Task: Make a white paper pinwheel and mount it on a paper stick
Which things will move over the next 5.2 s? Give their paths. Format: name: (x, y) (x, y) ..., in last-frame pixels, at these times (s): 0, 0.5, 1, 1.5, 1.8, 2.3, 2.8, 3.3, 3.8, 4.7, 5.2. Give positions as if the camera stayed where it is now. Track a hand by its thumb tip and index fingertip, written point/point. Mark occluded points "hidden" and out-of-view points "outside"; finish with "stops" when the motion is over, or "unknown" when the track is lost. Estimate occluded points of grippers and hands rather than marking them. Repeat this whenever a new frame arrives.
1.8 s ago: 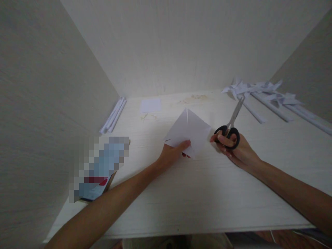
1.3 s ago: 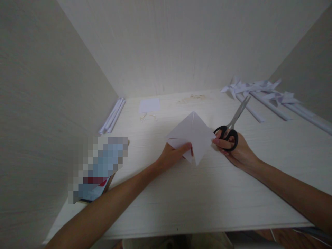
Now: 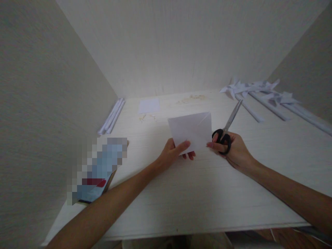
white paper square with diagonal slits: (191, 132) (187, 132) (168, 122) (159, 122) (162, 123) (166, 124) stops
black-handled scissors: (226, 130) (223, 133) (210, 137) (204, 148) (204, 148) (204, 148) (204, 150) stops
left hand: (191, 140)/(192, 152) (197, 148)/(195, 161) (179, 133)/(181, 148) (170, 133)/(172, 146) (174, 135)/(175, 148) (176, 138)/(176, 150) (178, 138)/(179, 149) (181, 137)/(188, 143) stops
right hand: (206, 146)/(215, 143) (203, 148)/(211, 147) (205, 150)/(209, 153) (205, 160)/(209, 160) (204, 160)/(209, 161) (204, 160)/(209, 161) (204, 160)/(209, 162) (204, 162)/(208, 162) stops

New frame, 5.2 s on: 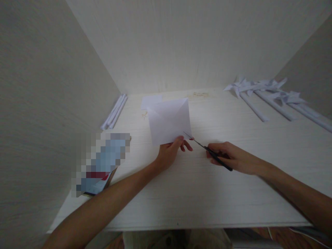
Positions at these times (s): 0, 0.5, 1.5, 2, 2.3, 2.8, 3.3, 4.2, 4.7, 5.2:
right hand: (207, 161)/(210, 162) (207, 161)/(212, 162) (207, 161)/(210, 162) (207, 160)/(212, 162) (207, 160)/(212, 162) (207, 161)/(213, 163) (207, 160)/(215, 162) stops

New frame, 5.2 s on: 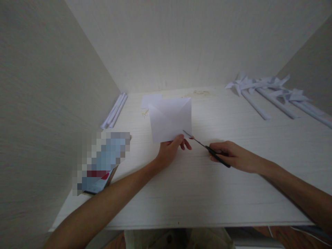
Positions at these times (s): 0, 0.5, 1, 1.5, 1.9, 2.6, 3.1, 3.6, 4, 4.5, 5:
white paper square with diagonal slits: (171, 120) (171, 121) (174, 122) (179, 124) (179, 123) (179, 123) (178, 122) (180, 121) (183, 122) stops
left hand: (184, 135)/(190, 140) (184, 135)/(187, 144) (187, 136)/(194, 144) (191, 138)/(197, 150) (191, 138)/(192, 151) (190, 138)/(192, 152) (187, 134)/(192, 145) (185, 132)/(190, 146) (188, 133)/(192, 148) stops

